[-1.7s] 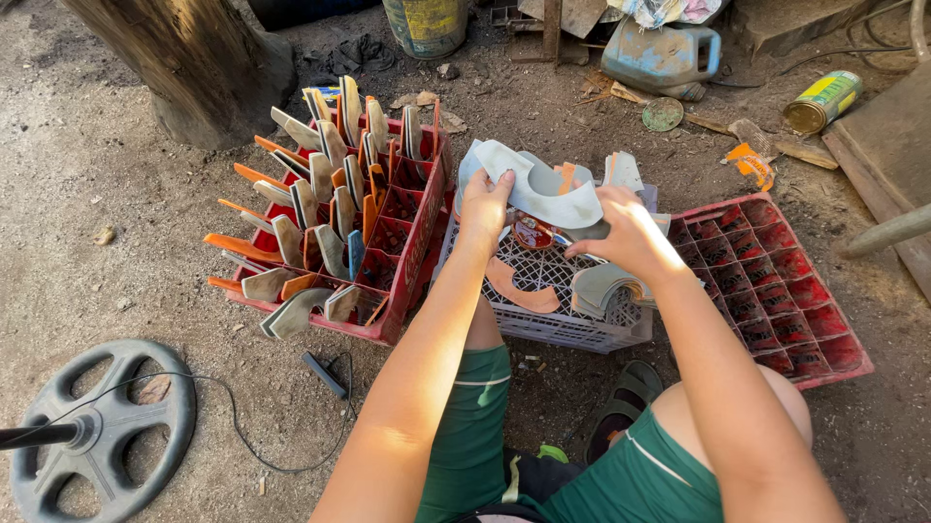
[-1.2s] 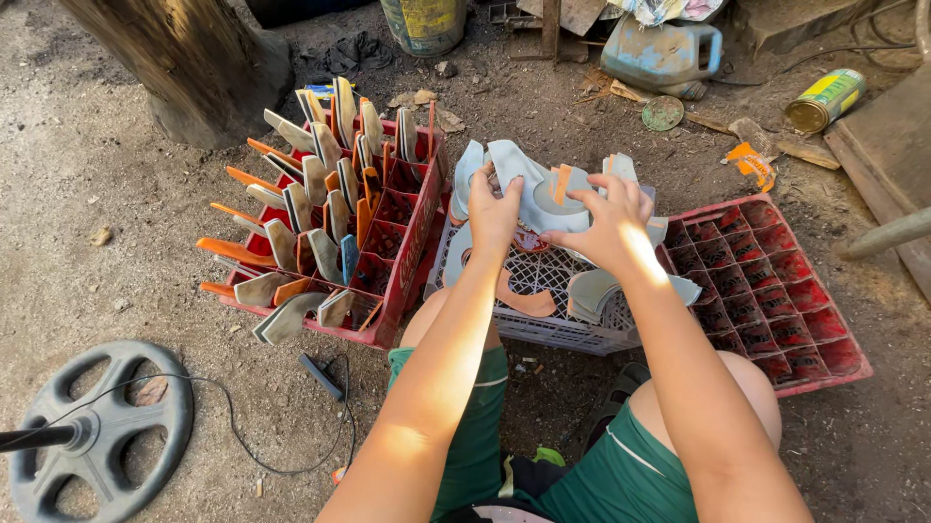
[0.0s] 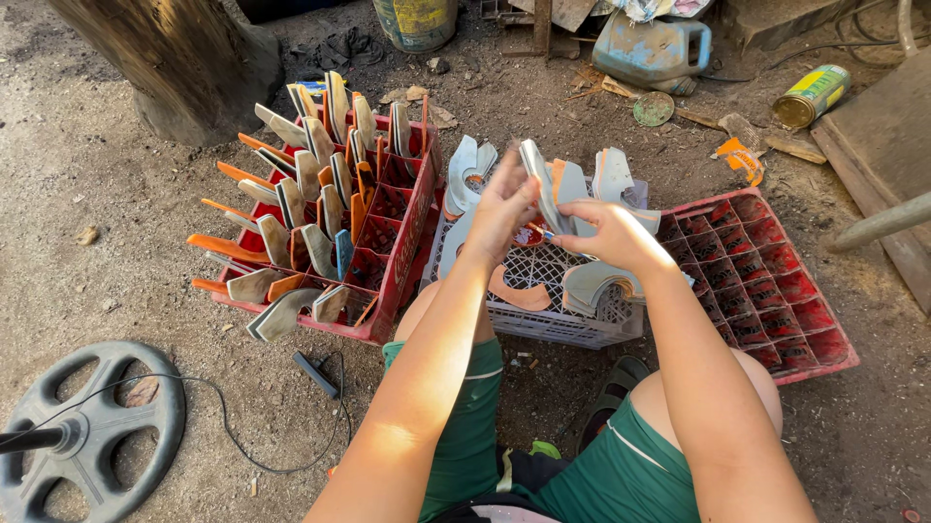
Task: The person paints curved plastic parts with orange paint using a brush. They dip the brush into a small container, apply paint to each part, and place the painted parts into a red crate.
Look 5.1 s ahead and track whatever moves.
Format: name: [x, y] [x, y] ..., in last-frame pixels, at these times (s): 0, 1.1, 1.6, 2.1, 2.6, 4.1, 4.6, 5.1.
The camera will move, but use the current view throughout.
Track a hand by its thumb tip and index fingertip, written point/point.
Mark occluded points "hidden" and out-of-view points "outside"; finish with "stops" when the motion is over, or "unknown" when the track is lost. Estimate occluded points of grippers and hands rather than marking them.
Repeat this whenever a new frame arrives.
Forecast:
curved pale gray plastic part: [543, 186] [601, 195] [614, 203] [543, 176] [531, 168] [514, 168] [492, 161] [497, 163]
orange-stained brush with blue and white handle: [541, 232] [541, 232] [541, 232] [541, 232] [545, 234] [576, 200] [557, 198] [562, 202]
left hand: [532, 181]/[520, 150] [593, 247]/[545, 156] [575, 247]/[580, 209] [521, 227]/[521, 194] [516, 219]/[510, 185] [504, 219]/[500, 181] [480, 211]/[479, 170] [479, 212]/[484, 174]
right hand: [558, 245]/[558, 211] [622, 165]/[608, 162] [644, 159]/[621, 173] [573, 221]/[578, 215] [579, 245]/[579, 235] [606, 213]/[610, 206] [587, 224]/[586, 208] [586, 233]/[584, 211]

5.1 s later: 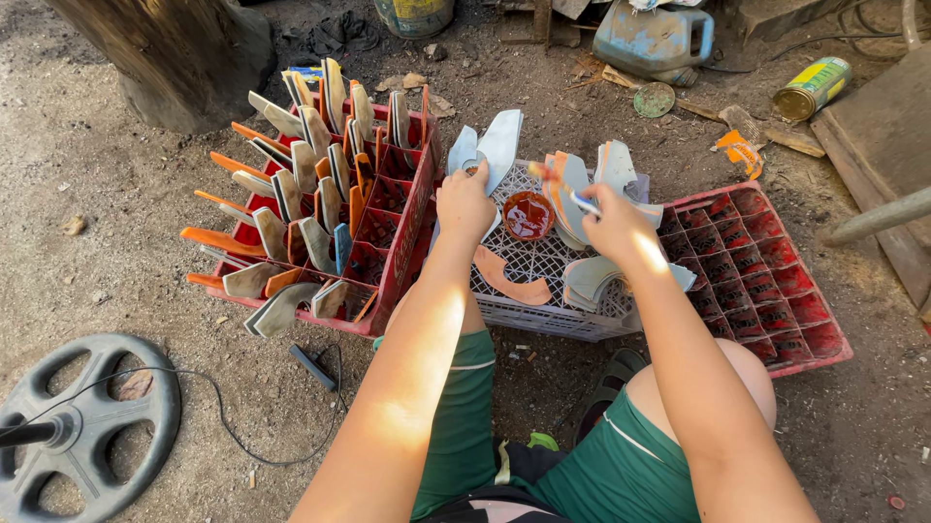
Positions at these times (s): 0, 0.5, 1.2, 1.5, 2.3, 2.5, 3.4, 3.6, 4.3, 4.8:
curved pale gray plastic part: [498, 151] [493, 152] [494, 152] [500, 155] [520, 164] [524, 164] [537, 171] [531, 168] [528, 169] [538, 169]
orange-stained brush with blue and white handle: [567, 192] [575, 173] [575, 189] [586, 167] [557, 176] [548, 191] [591, 164] [588, 175] [571, 192] [619, 167]
left hand: [479, 202]/[484, 162] [482, 202]/[482, 163] [480, 203]/[482, 163] [480, 204]/[487, 164] [491, 211]/[495, 189] [497, 215]/[498, 188] [501, 214]/[513, 183] [501, 211]/[508, 183] [495, 209]/[504, 188] [501, 207]/[513, 185]
right hand: [588, 223]/[586, 201] [600, 206]/[596, 187] [595, 212]/[580, 198] [612, 180]/[578, 193] [569, 204]/[573, 199] [568, 204]/[573, 202] [585, 191]/[591, 189] [581, 198]/[587, 196] [572, 208]/[581, 208] [593, 195]/[598, 191]

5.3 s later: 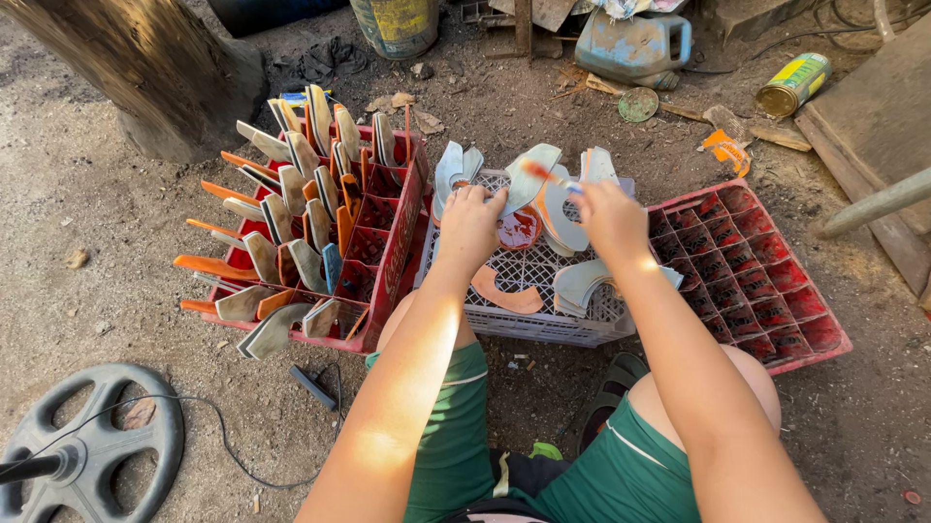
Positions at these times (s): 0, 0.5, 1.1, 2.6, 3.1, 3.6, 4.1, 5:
curved pale gray plastic part: [525, 177] [521, 178] [503, 174] [502, 181] [491, 175] [495, 173] [487, 171] [497, 175]
orange-stained brush with blue and white handle: [560, 180] [568, 168] [576, 156] [565, 159] [572, 154] [612, 132] [561, 174] [585, 156]
left hand: [489, 218]/[505, 190] [486, 218]/[499, 193] [495, 191]/[510, 191] [483, 186]/[516, 185] [465, 180]/[505, 180] [468, 180]/[505, 181] [460, 178]/[499, 178] [473, 184]/[510, 186]
right hand: [577, 200]/[583, 193] [573, 194]/[571, 177] [584, 183]/[586, 165] [564, 192]/[564, 179] [580, 182]/[579, 165] [616, 164]/[621, 143] [572, 201]/[569, 182] [589, 182]/[593, 165]

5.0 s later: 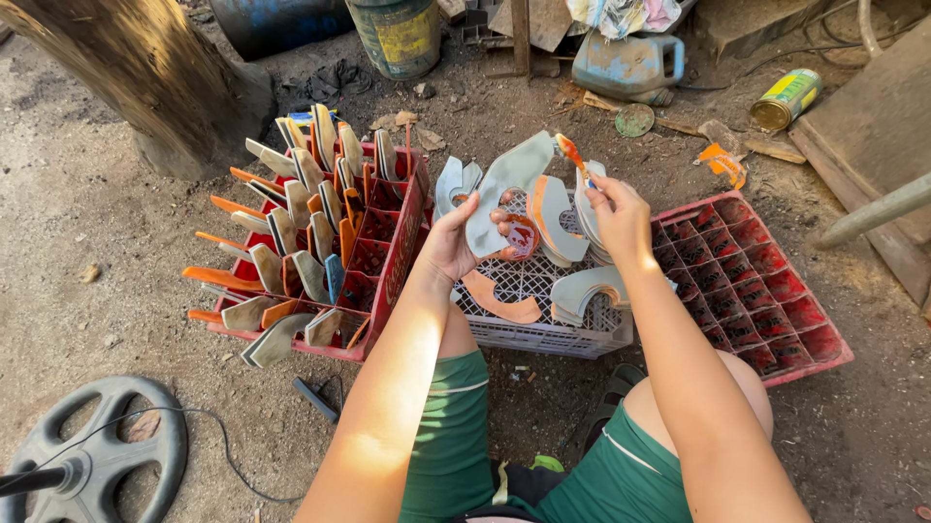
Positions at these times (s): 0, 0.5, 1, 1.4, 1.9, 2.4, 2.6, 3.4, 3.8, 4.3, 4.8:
curved pale gray plastic part: [495, 185] [467, 175] [466, 178] [474, 178] [483, 188] [470, 176] [482, 186] [493, 170] [546, 159] [553, 234] [497, 193]
orange-stained brush with blue and white handle: [580, 166] [541, 230] [542, 228] [551, 179] [531, 185] [519, 191] [535, 184] [587, 162] [636, 137] [572, 167] [562, 184]
left hand: [471, 193]/[507, 195] [448, 185]/[477, 178] [449, 188]/[474, 186] [456, 185]/[483, 185] [466, 190]/[496, 194] [446, 182]/[479, 182] [460, 190]/[492, 193] [496, 191]/[513, 172] [516, 216]/[464, 189] [507, 248]/[533, 223] [470, 231]/[471, 219]
right hand: [585, 191]/[588, 174] [556, 236]/[556, 230] [551, 234]/[562, 227] [561, 203]/[562, 199] [541, 205]/[547, 197] [541, 206]/[547, 198] [544, 205]/[551, 196] [534, 193]/[539, 186] [581, 175]/[584, 176] [569, 213]/[570, 208] [572, 196]/[577, 208]

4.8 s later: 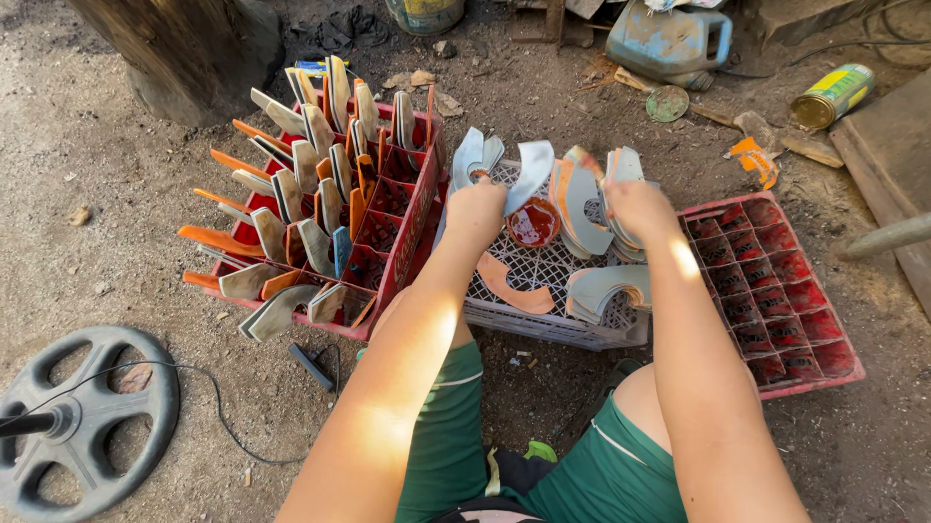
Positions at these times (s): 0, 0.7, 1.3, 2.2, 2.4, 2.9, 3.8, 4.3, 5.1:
curved pale gray plastic part: [527, 177] [520, 184] [532, 186] [548, 198] [533, 191] [533, 186] [495, 159] [510, 180] [518, 165]
orange-stained brush with blue and white handle: [595, 173] [579, 198] [579, 193] [585, 184] [562, 207] [593, 181] [578, 196] [586, 236] [566, 172]
left hand: [494, 215]/[496, 202] [488, 217]/[492, 203] [491, 208]/[501, 197] [497, 219]/[517, 202] [490, 219]/[508, 196] [489, 218]/[505, 195] [507, 208]/[477, 163] [516, 185]/[516, 186] [499, 167]/[528, 171]
right hand: [605, 188]/[608, 200] [592, 218]/[596, 207] [578, 216]/[581, 208] [588, 206]/[591, 199] [582, 213]/[585, 206] [597, 204]/[597, 195] [591, 211]/[595, 208] [601, 239]/[604, 238] [582, 197]/[581, 186]

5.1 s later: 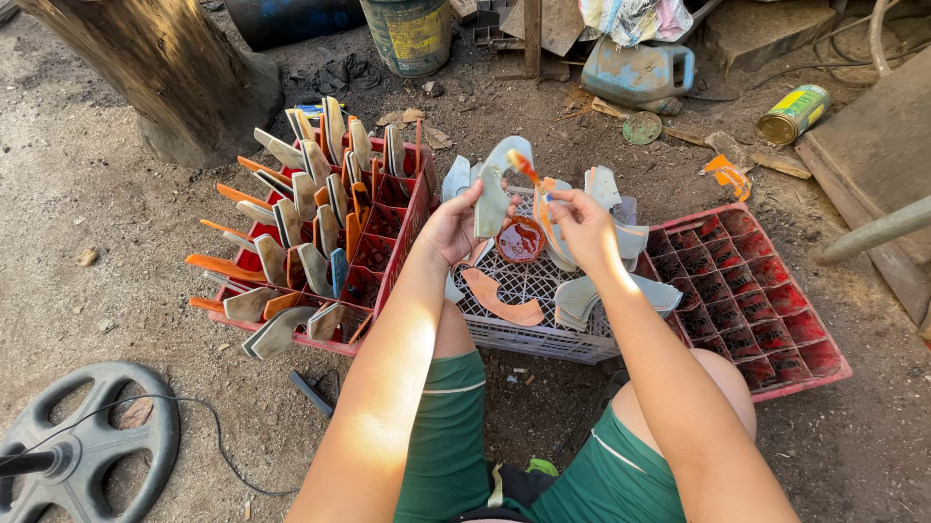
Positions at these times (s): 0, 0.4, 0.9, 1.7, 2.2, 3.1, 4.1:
orange-stained brush with blue and white handle: [540, 183] [542, 184] [525, 195] [559, 173] [551, 173] [549, 175] [575, 166]
right hand: [556, 205]/[554, 196] [552, 208]/[553, 199] [552, 212]/[550, 203] [559, 203]/[558, 196] [558, 200]/[558, 194] [566, 197]/[566, 183] [592, 186]/[581, 184]

